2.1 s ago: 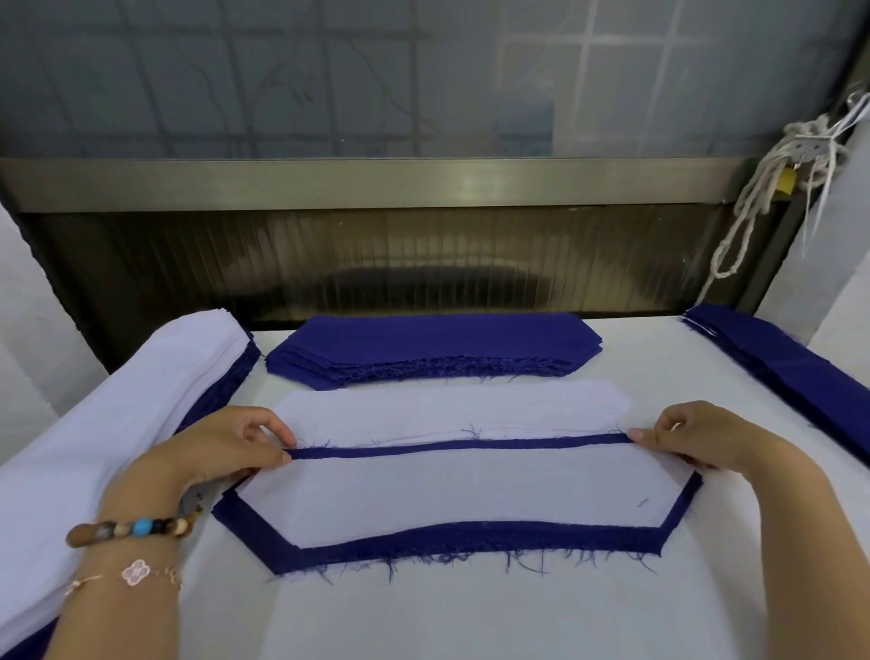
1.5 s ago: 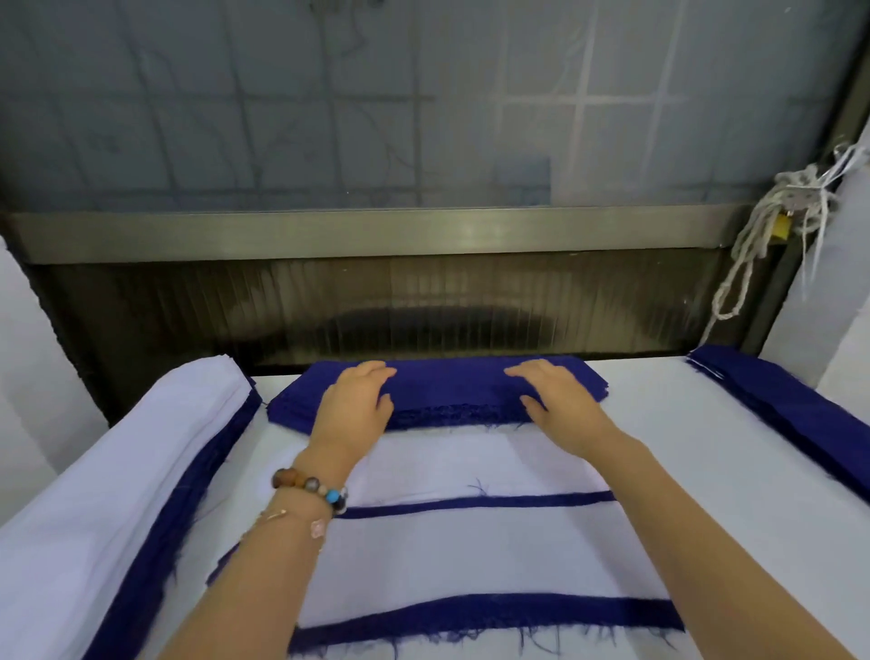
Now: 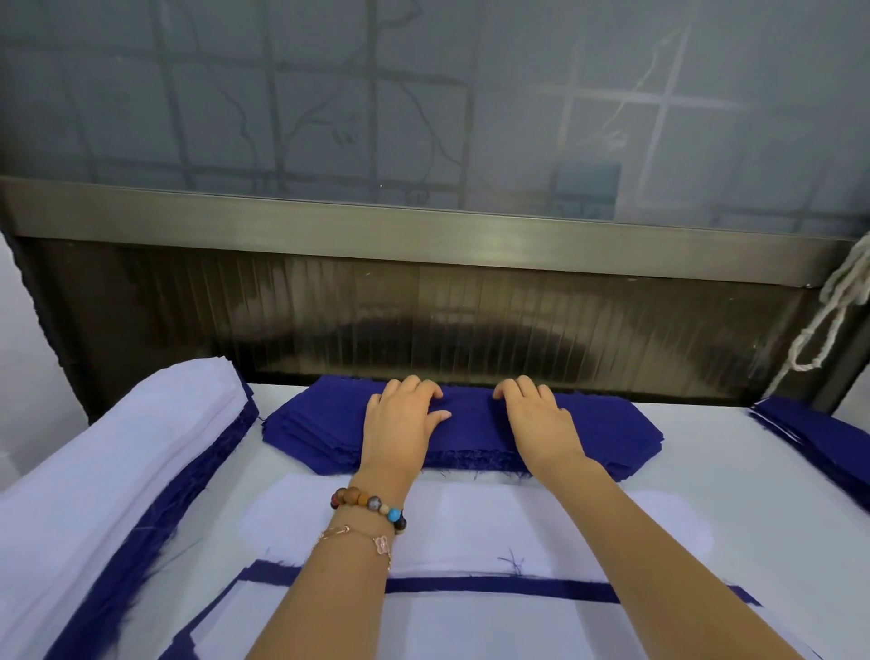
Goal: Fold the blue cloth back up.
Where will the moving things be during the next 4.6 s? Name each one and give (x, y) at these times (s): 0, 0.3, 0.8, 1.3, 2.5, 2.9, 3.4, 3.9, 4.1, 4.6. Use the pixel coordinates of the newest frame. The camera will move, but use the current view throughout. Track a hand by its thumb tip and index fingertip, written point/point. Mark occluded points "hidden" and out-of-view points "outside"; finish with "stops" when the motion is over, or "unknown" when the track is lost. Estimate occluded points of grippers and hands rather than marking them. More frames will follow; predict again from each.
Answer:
blue cloth piece: (469, 418) (468, 419) (465, 419) (459, 419) (505, 416) (478, 417) (479, 468) (494, 577) (493, 608) (489, 608)
left hand: (446, 403)/(439, 385) (448, 402)/(430, 410) (445, 402)/(431, 398) (450, 401)/(431, 394) (413, 388)/(398, 376) (323, 394)/(317, 398) (265, 452)/(273, 455) (242, 552)/(250, 563) (241, 565)/(230, 582) (254, 544)/(243, 565)
right hand: (512, 421)/(498, 385) (500, 408)/(504, 402) (502, 410)/(493, 403) (463, 411)/(454, 386) (624, 414)/(634, 405) (641, 415)/(651, 411) (692, 464)/(687, 464) (773, 578)/(757, 560) (776, 599)/(754, 587) (768, 596)/(788, 608)

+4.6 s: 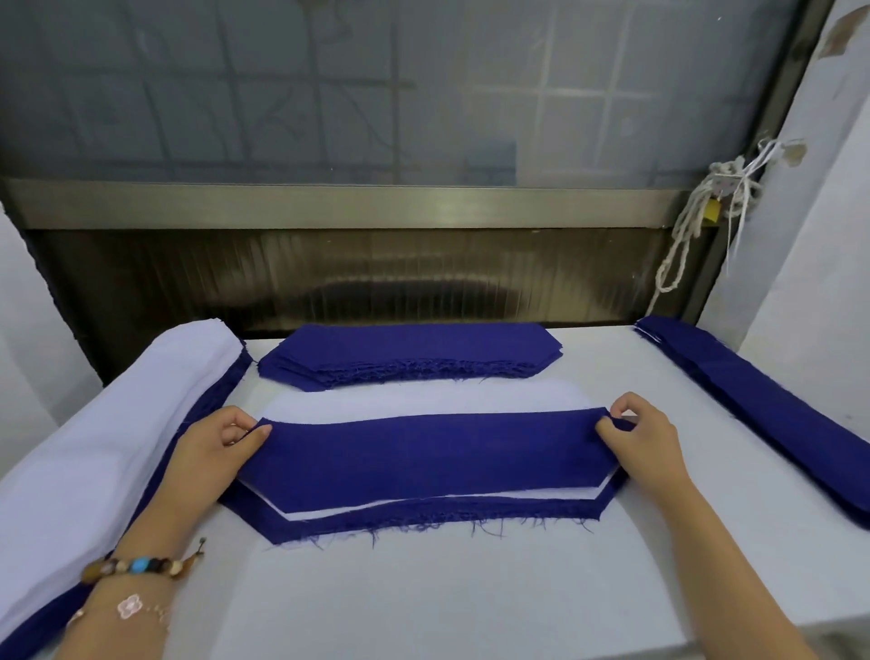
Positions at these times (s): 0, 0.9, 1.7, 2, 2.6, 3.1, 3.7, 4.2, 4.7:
blue cloth piece: (432, 457) (433, 474) stops
blue cloth piece: (412, 343) (412, 343) (412, 343) (412, 343) (412, 343) (412, 343) (412, 343) (412, 344) (437, 342)
left hand: (268, 426)/(262, 439) (258, 463)/(284, 444) (300, 444)/(289, 462) (318, 404)/(311, 429) (398, 308)/(395, 318) (390, 330)/(387, 318) (385, 331)/(386, 317) (382, 337)/(397, 313) (370, 340)/(354, 332)
right hand: (602, 421)/(609, 423) (600, 438)/(589, 426) (561, 437)/(561, 446) (520, 407)/(518, 419) (428, 335)/(419, 326) (417, 334)/(421, 325) (424, 333)/(428, 315) (429, 332)/(430, 323) (509, 340)/(517, 335)

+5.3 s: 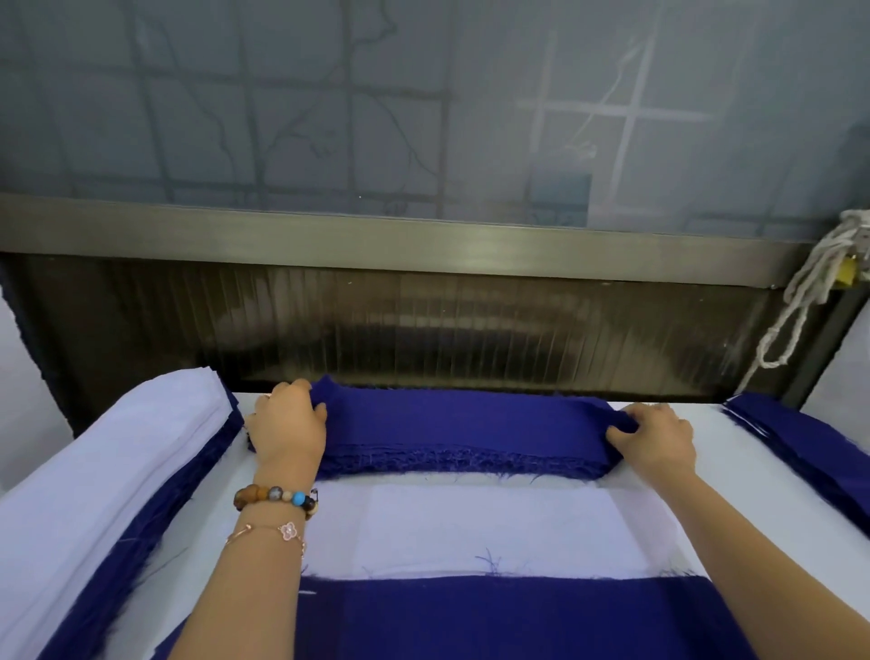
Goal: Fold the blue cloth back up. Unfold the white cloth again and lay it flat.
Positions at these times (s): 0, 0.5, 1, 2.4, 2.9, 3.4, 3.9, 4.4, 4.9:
blue cloth piece: (462, 422) (478, 435) (482, 581) (471, 641) (475, 652) stops
left hand: (318, 400)/(303, 390) (291, 408)/(283, 400) (228, 545)/(215, 542) (191, 628)/(202, 612) (255, 619)/(288, 639) (450, 493)/(459, 458) (445, 495)/(456, 470) (450, 507)/(456, 505) (462, 504)/(471, 478)
right hand: (611, 426)/(620, 417) (666, 434)/(674, 426) (723, 564)/(720, 553) (738, 631)/(718, 597) (718, 632)/(685, 655) (505, 494)/(489, 485) (485, 492)/(481, 474) (485, 492)/(478, 475) (484, 500)/(478, 495)

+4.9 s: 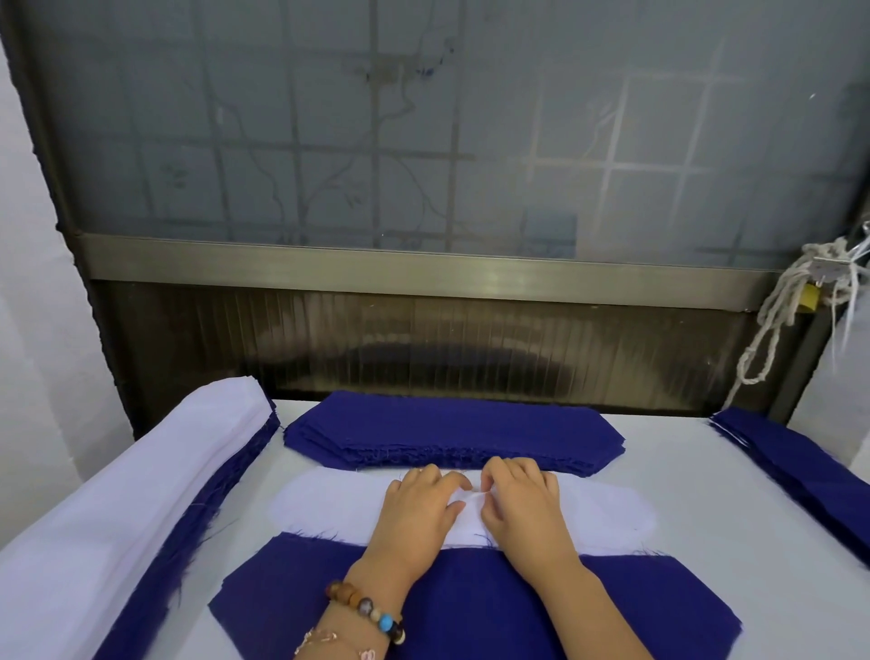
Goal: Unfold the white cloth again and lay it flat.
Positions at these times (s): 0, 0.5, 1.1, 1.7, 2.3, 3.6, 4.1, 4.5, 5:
white cloth piece: (468, 512) (472, 508) (465, 509) (474, 509) (464, 510) (467, 589) (467, 597) stops
left hand: (464, 490)/(473, 470) (460, 504)/(463, 493) (377, 478)/(369, 477) (343, 475)/(337, 485) (309, 465)/(304, 464) (261, 524)/(269, 510) (271, 540)/(266, 527) (261, 538)/(278, 518) (396, 486)/(407, 476)
right hand: (484, 489)/(478, 483) (490, 496)/(485, 481) (560, 490)/(566, 478) (617, 484)/(626, 480) (620, 475)/(630, 467) (693, 559)/(688, 579) (689, 567)/(691, 580) (684, 569)/(673, 566) (540, 503)/(531, 494)

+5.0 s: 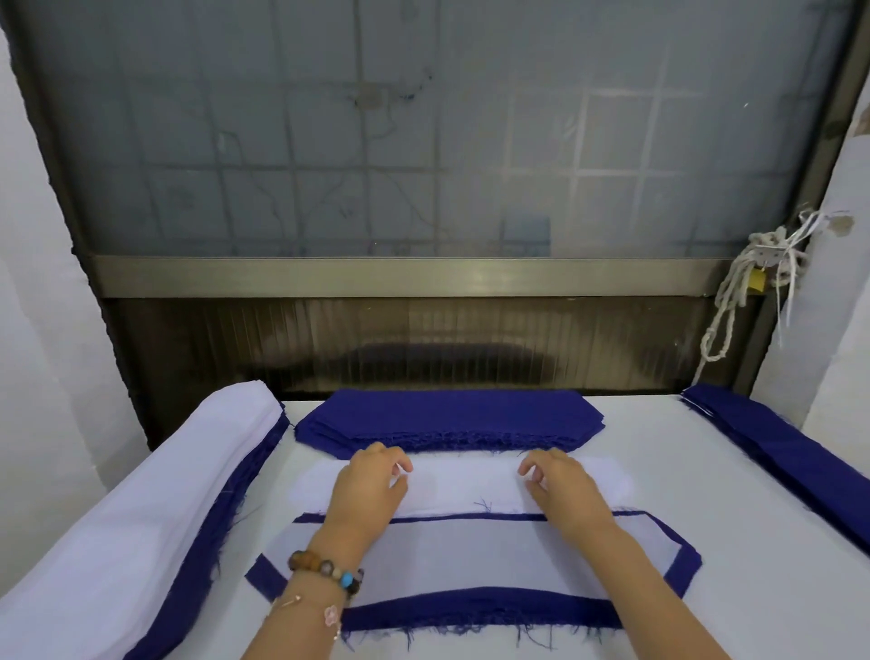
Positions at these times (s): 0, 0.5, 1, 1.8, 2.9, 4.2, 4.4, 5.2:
white cloth piece: (465, 484) (465, 484) (461, 485) (463, 484) (476, 485) (472, 486) (467, 486) (475, 513)
left hand: (402, 468)/(411, 458) (418, 466)/(421, 453) (409, 470)/(415, 470) (425, 463)/(418, 461) (408, 470)/(403, 461) (338, 470)/(325, 469) (332, 458)/(314, 483) (312, 488)/(302, 508)
right hand: (530, 475)/(522, 468) (499, 472)/(503, 460) (499, 473)/(504, 466) (502, 473)/(499, 440) (558, 459)/(557, 446) (625, 469)/(636, 469) (609, 457)/(627, 453) (652, 501)/(658, 494)

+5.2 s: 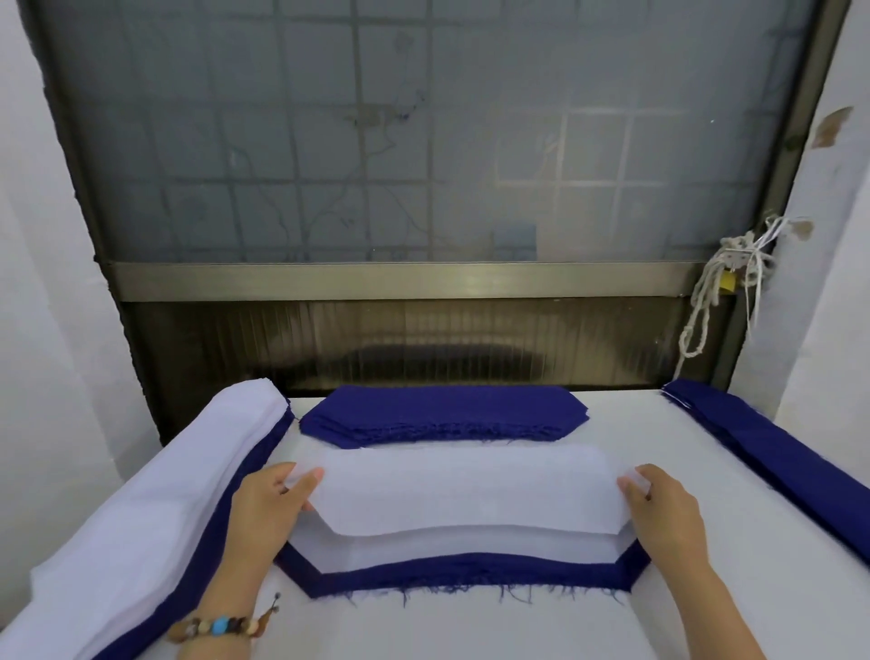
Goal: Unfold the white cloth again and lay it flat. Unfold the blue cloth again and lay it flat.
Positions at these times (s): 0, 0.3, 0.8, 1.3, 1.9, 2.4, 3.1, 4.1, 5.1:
white cloth piece: (466, 494) (465, 523) stops
left hand: (318, 469)/(309, 487) (314, 510)/(278, 538) (303, 509)/(292, 489) (294, 520)/(296, 522) (341, 527)/(347, 533) (409, 436)/(411, 420) (433, 387)/(428, 391) (437, 395)/(432, 376) (409, 393)/(408, 385)
right hand: (625, 478)/(632, 473) (632, 503)/(630, 507) (628, 518)/(631, 496) (635, 518)/(622, 510) (581, 511)/(575, 526) (505, 447)/(501, 433) (451, 395)/(460, 388) (450, 398)/(457, 398) (474, 392)/(472, 382)

